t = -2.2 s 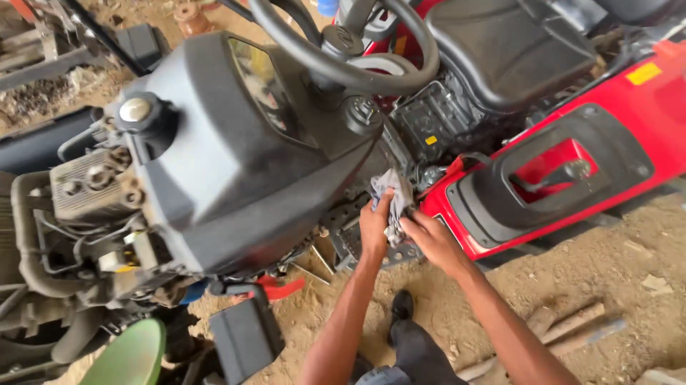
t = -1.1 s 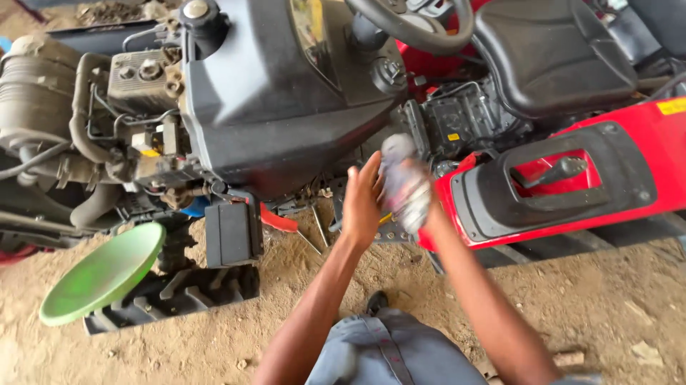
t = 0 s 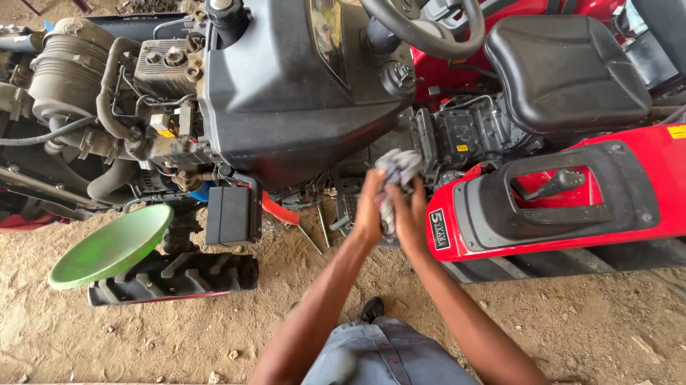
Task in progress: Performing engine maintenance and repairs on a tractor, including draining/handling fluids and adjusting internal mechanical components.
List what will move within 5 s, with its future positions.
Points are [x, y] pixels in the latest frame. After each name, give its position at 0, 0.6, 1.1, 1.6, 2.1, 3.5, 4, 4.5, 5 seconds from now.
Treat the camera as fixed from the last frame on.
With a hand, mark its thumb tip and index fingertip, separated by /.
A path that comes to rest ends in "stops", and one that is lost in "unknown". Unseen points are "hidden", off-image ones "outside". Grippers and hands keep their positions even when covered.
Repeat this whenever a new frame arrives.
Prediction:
grey patterned cloth rag: [396, 182] [374, 193] [352, 248] stops
green plastic basin: [111, 246] [111, 246] [111, 246] [111, 246] [111, 246] [161, 143] [212, 155] [243, 172] [259, 153]
left hand: [378, 173]/[397, 180] [367, 205]/[368, 196] [274, 301]/[291, 276] outside/[20, 342] outside [152, 176]/[162, 172] [206, 176]/[200, 164] [229, 173]/[230, 173] [239, 164]/[243, 164]
right hand: [386, 190]/[394, 171] [376, 195]/[388, 189] [399, 163]/[408, 147] [51, 318]/[43, 287] [182, 231]/[191, 220] [215, 186]/[232, 191] [258, 195]/[267, 194] [286, 213]/[297, 213] [296, 199]/[306, 202]

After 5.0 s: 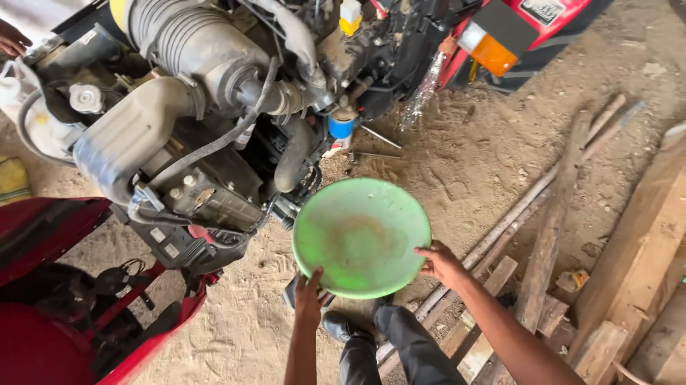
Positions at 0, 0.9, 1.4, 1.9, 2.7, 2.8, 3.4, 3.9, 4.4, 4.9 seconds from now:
green plastic basin: [361, 237] [466, 191] [415, 192] [385, 192] [384, 222] [382, 223] [406, 229] stops
silver tinsel tassel with red ribbon: [431, 83] [431, 83] [431, 83] [431, 83] [431, 83] [431, 83] [431, 83] [431, 83] [431, 83] [453, 101]
left hand: [318, 270]/[310, 266] [448, 227]/[444, 231] [447, 233]/[441, 231] [450, 200]/[448, 198] [414, 224]/[415, 219] [411, 225]/[412, 219] [427, 214]/[425, 210] [499, 162]/[498, 151] [523, 118]/[519, 109] [536, 113]/[530, 107]
right hand: [415, 249]/[418, 242] [505, 185]/[499, 185] [447, 191]/[445, 194] [414, 179]/[411, 178] [406, 209]/[403, 205] [407, 206]/[404, 200] [417, 202]/[413, 200] [525, 135]/[533, 124] [526, 144]/[522, 141] [504, 115]/[500, 107]

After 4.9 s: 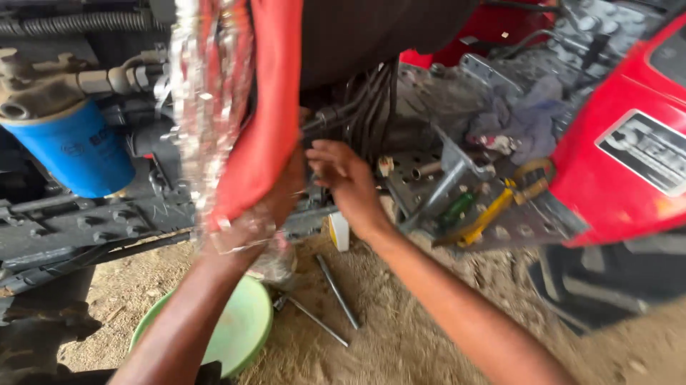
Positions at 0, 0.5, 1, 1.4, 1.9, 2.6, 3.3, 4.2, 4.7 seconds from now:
silver tinsel tassel with red ribbon: [236, 112] [128, 140] [171, 119] [214, 127] [183, 160] [162, 136] [180, 128] [120, 119] [51, 131]
left hand: [287, 131]/[289, 120] [202, 160]/[208, 146] [192, 169]/[182, 151] [257, 233]/[254, 223] [308, 164]/[300, 128] [306, 126]/[289, 115] [300, 122]/[290, 104] [293, 132]/[274, 122] [231, 104]/[219, 57]
right hand: [317, 163]/[314, 145] [257, 128]/[252, 113] [259, 120]/[254, 94] [282, 143]/[286, 110] [259, 148]/[242, 139] [279, 96]/[288, 67] [283, 97]/[273, 93] [251, 110]/[244, 97] [255, 88]/[231, 67]

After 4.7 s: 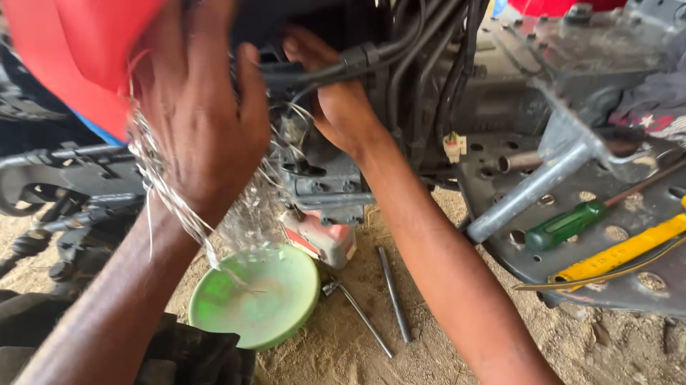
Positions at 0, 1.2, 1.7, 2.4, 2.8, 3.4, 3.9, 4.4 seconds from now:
silver tinsel tassel with red ribbon: [123, 91] [163, 97] [330, 73] [413, 62] stops
left hand: [244, 56]/outside [235, 56]/[188, 42] [233, 317]/[232, 303] [163, 68]/[141, 2] [181, 7]/outside outside outside outside
right hand: [293, 48]/[275, 28] [297, 49]/[288, 26] [343, 84]/[331, 67] [375, 282]/[370, 275] [197, 34]/outside outside outside/[265, 20] outside/[242, 3]

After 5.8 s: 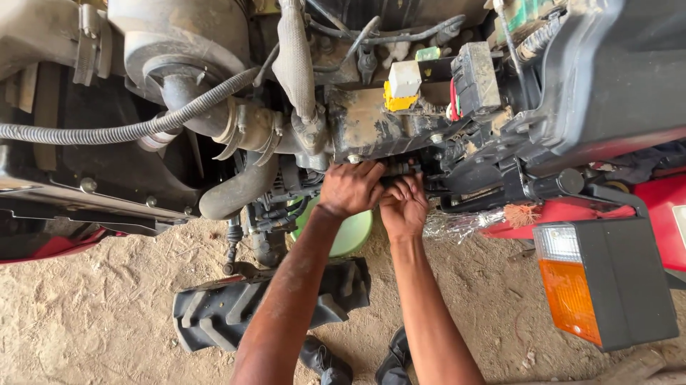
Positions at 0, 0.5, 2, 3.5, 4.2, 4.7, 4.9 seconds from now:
right hand: [421, 174]/[414, 162] [418, 164]/[417, 175] [410, 178]/[414, 161] [407, 179]/[405, 164] [411, 163]/[408, 178] [412, 164]/[406, 181] [414, 167]/[413, 173]

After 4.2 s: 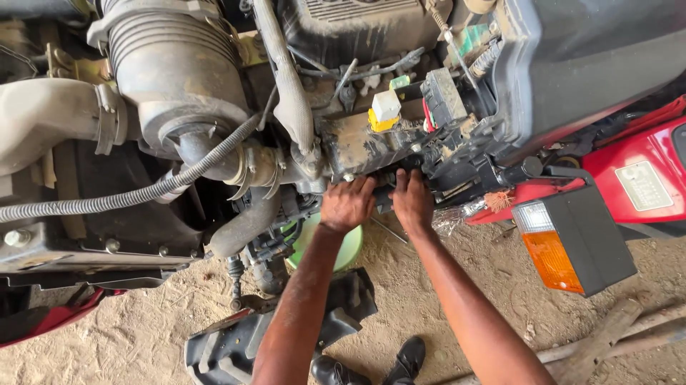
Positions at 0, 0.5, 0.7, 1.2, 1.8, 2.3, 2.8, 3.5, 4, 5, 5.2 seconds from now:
left hand: [373, 196]/[370, 182] [373, 197]/[371, 183] [376, 196]/[374, 182] [375, 198]/[374, 184] [376, 196]/[372, 180] [395, 180]/[397, 172] [402, 168]/[403, 161] [397, 174]/[403, 163] [406, 161]/[402, 160] [410, 168]/[411, 156] [414, 161]/[404, 157]
right hand: [400, 169]/[400, 182] [402, 169]/[399, 185] [404, 172]/[404, 177] [405, 177]/[402, 178] [403, 166]/[399, 176] [409, 194]/[406, 190] [408, 189]/[403, 187] [405, 188]/[402, 189] [403, 191]/[397, 189] [406, 199]/[418, 169] [403, 199]/[415, 167]

